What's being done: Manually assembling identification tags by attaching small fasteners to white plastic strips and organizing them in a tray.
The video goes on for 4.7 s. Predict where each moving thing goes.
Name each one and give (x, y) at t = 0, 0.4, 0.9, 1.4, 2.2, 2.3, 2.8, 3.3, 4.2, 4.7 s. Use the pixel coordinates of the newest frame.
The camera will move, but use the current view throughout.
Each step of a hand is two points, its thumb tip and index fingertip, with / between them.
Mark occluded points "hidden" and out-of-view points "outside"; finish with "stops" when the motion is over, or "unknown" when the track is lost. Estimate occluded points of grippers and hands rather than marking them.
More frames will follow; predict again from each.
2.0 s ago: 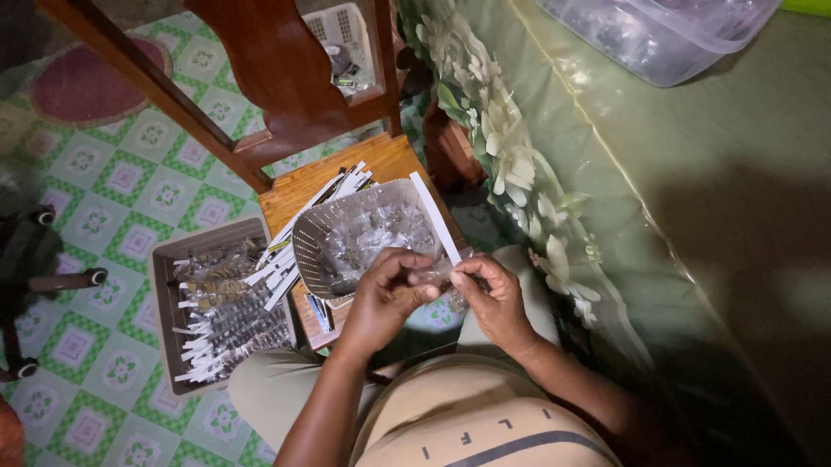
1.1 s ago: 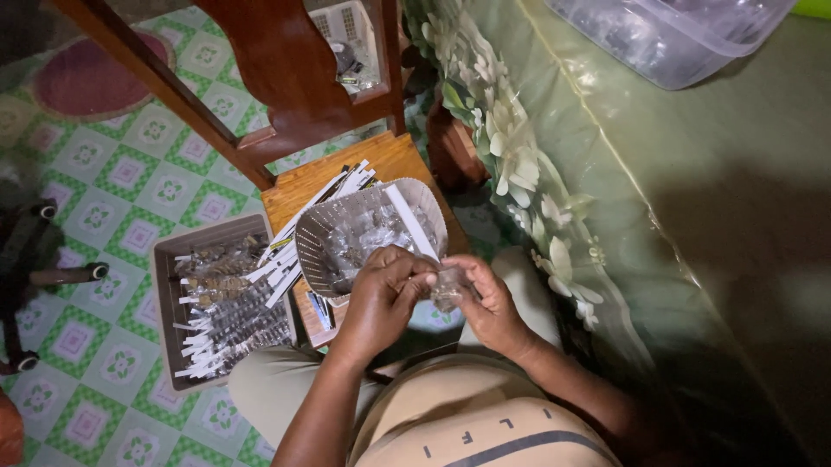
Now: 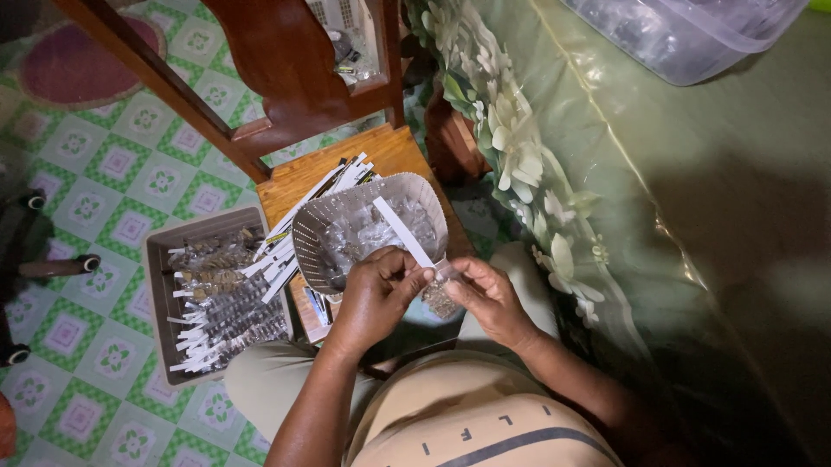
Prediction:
white strip with small clear packets: (430, 267) (432, 268) (431, 268) (440, 269) (442, 269) (439, 270) (440, 282) (432, 292) (427, 300) (427, 299)
small metal stapler: (317, 306) (317, 306) (317, 306) (317, 306) (251, 288) (252, 276) (412, 285) (420, 298) stops
left hand: (432, 274)/(416, 282) (435, 274)/(417, 283) (433, 274)/(421, 276) (284, 290)/(273, 292) (261, 293)/(251, 295) (260, 287)/(249, 282) (413, 306)/(399, 272) (421, 312)/(403, 283) (426, 314)/(414, 295) (428, 312)/(406, 303)
right hand: (446, 284)/(444, 265) (443, 280)/(441, 271) (442, 281)/(440, 271) (448, 280)/(448, 271) (450, 282)/(450, 275) (447, 282)/(447, 273) (454, 291)/(456, 281) (447, 297)/(447, 289) (436, 314)/(439, 280) (439, 309)/(442, 284)

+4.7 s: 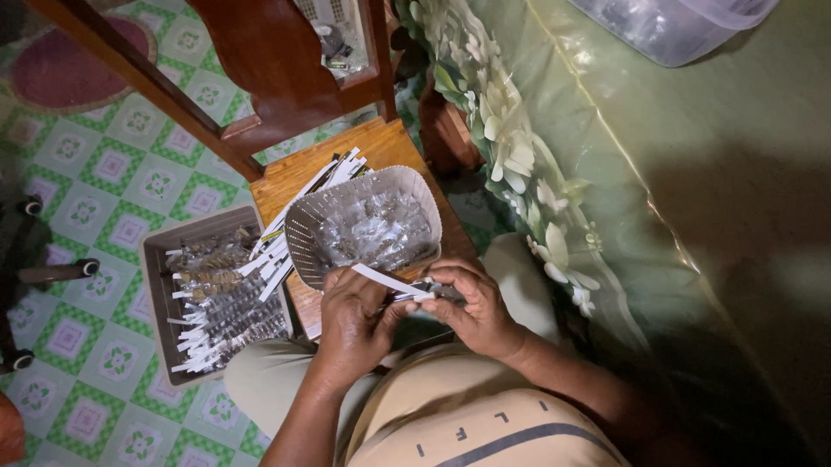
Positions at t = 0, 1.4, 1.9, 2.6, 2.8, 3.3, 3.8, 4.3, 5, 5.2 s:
white strip with small clear packets: (418, 292) (461, 251) (464, 246) (462, 245) (467, 245) (468, 245) (468, 242) (462, 251) (457, 254) (454, 254)
small metal stapler: (404, 293) (304, 296) hidden hidden hidden hidden hidden (309, 293) stops
small clear packet: hidden hidden hidden hidden hidden hidden (368, 229) (395, 249) (372, 262) (371, 276)
left hand: (418, 305)/(396, 296) (323, 298)/(306, 306) (317, 295)/(312, 304) (359, 250)/(365, 244) (377, 250)/(382, 241) (377, 244)/(379, 246) (373, 229)/(373, 224) (370, 258)/(379, 244) (359, 259)/(358, 259) (359, 263)/(345, 251)
right hand: (430, 302)/(433, 276) (460, 262)/(466, 238) (463, 259)/(470, 235) (460, 258)/(466, 234) (466, 258)/(472, 234) (466, 255)/(472, 233) (466, 252)/(471, 229) (460, 261)/(465, 237) (455, 265)/(460, 241) (453, 264)/(459, 240)

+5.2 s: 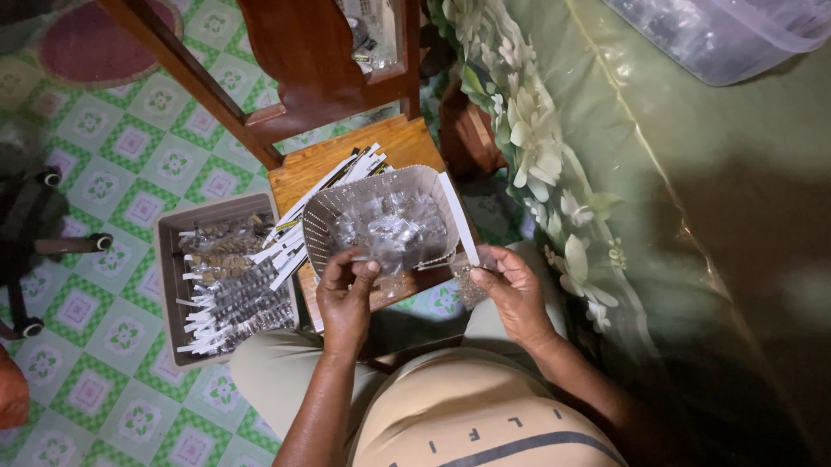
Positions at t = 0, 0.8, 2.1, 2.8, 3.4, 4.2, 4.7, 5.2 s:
white strip with small clear packets: (473, 261) (468, 263) (443, 265) (444, 272) (444, 274) (455, 272) (455, 273) (446, 273)
small metal stapler: (335, 296) (335, 296) (335, 296) (335, 296) (335, 296) (312, 287) (296, 281) (272, 271)
small clear packet: (387, 276) (369, 274) (452, 276) (453, 276) (453, 278) (451, 275) (452, 276) (444, 277)
left hand: (376, 263)/(363, 250) (384, 271)/(380, 271) (444, 269)/(442, 265) (443, 275)/(440, 278) (444, 279)/(440, 280) (333, 286)/(306, 284) (328, 291)/(316, 293) (284, 278)/(276, 269)
right hand: (471, 272)/(478, 247) (465, 276)/(473, 250) (457, 297)/(460, 269) (451, 289)/(452, 277) (450, 289)/(452, 283) (459, 279)/(461, 273) (457, 280)/(460, 273) (451, 284)/(451, 278)

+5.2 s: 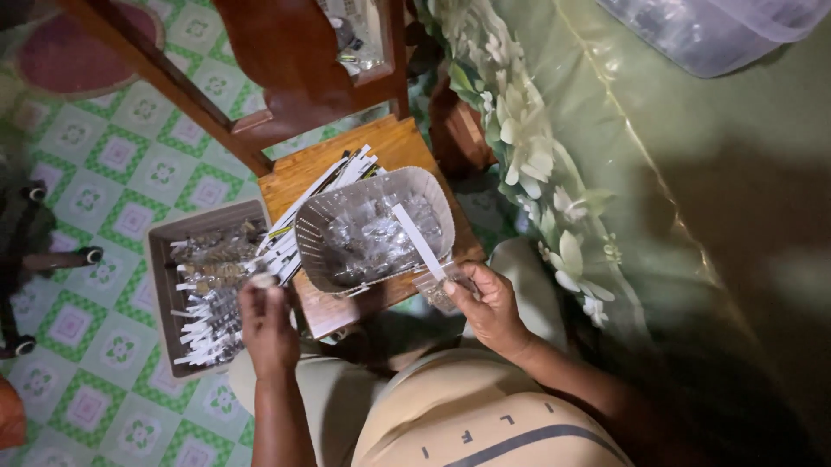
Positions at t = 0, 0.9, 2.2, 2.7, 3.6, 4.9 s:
white strip with small clear packets: (440, 276) (435, 296) (433, 306) (434, 307) (441, 271) (458, 265)
small metal stapler: (262, 283) (411, 302) (422, 308) (426, 310) (305, 256) (323, 308)
left hand: (276, 288)/(268, 279) (417, 319)/(399, 282) (432, 315)/(417, 301) (437, 318)/(424, 307) (316, 262)/(300, 260) (336, 321)/(328, 305)
right hand: (445, 287)/(445, 281) (452, 305)/(451, 299) (443, 320)/(443, 284) (448, 320)/(448, 295) (438, 285)/(439, 270) (475, 224)/(473, 220)

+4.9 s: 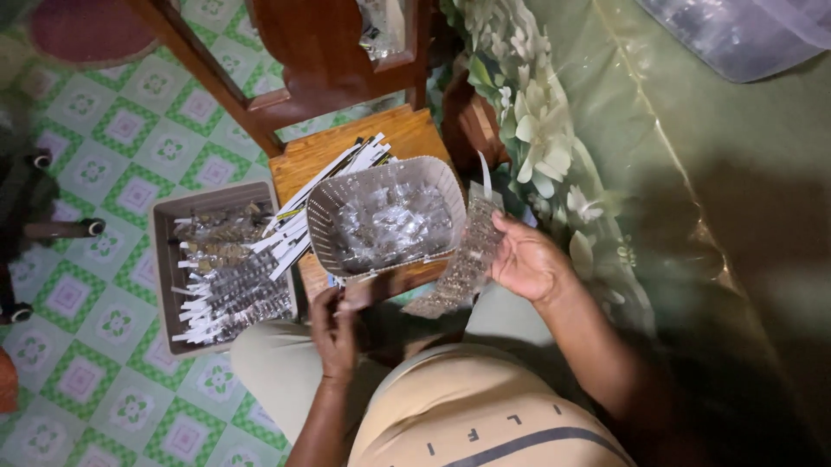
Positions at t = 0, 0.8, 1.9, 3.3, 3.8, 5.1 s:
white strip with small clear packets: (470, 257) (448, 252) (449, 265) (435, 275) (435, 269) (431, 261)
left hand: (342, 305)/(335, 289) (408, 324)/(386, 269) (412, 326)/(400, 284) (396, 328)/(399, 319) (407, 305)/(388, 312) (411, 326)/(421, 313)
right hand: (490, 216)/(488, 212) (491, 188)/(479, 191) (469, 200)/(455, 202) (450, 226)/(441, 227) (442, 233)/(440, 231) (445, 234)/(445, 231)

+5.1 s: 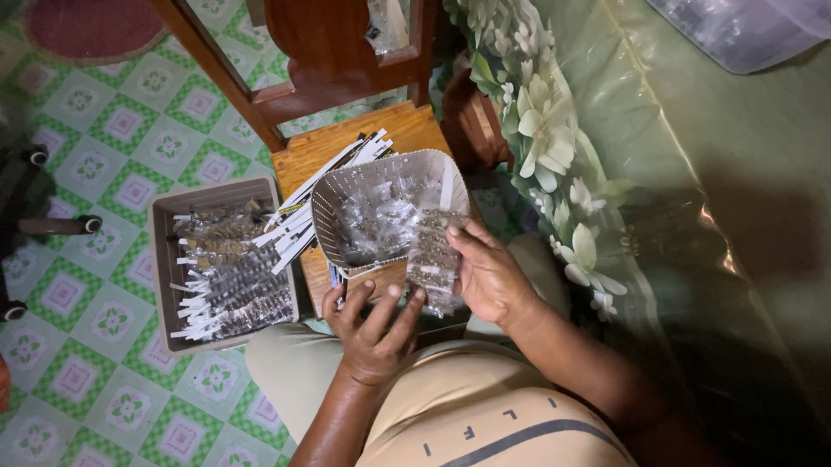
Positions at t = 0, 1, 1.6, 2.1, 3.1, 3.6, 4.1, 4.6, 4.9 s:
white strip with small clear packets: (436, 252) (436, 244) (438, 244) (436, 244) (437, 248) (440, 247) (413, 291) (428, 300) (445, 296)
left hand: (417, 316)/(427, 302) (425, 303)/(426, 299) (424, 308)/(426, 305) (425, 305)/(426, 301) (427, 308)/(429, 304) (429, 316)/(435, 301) (402, 299)/(402, 297) (430, 315)/(422, 326) (446, 305)/(438, 316)
right hand: (450, 225)/(449, 222) (467, 224)/(464, 240) (451, 250)/(437, 224) (447, 254)/(435, 224) (447, 253)/(455, 247) (438, 258)/(438, 255) (423, 307)/(411, 300) (441, 314)/(438, 312) (457, 304)/(454, 307)

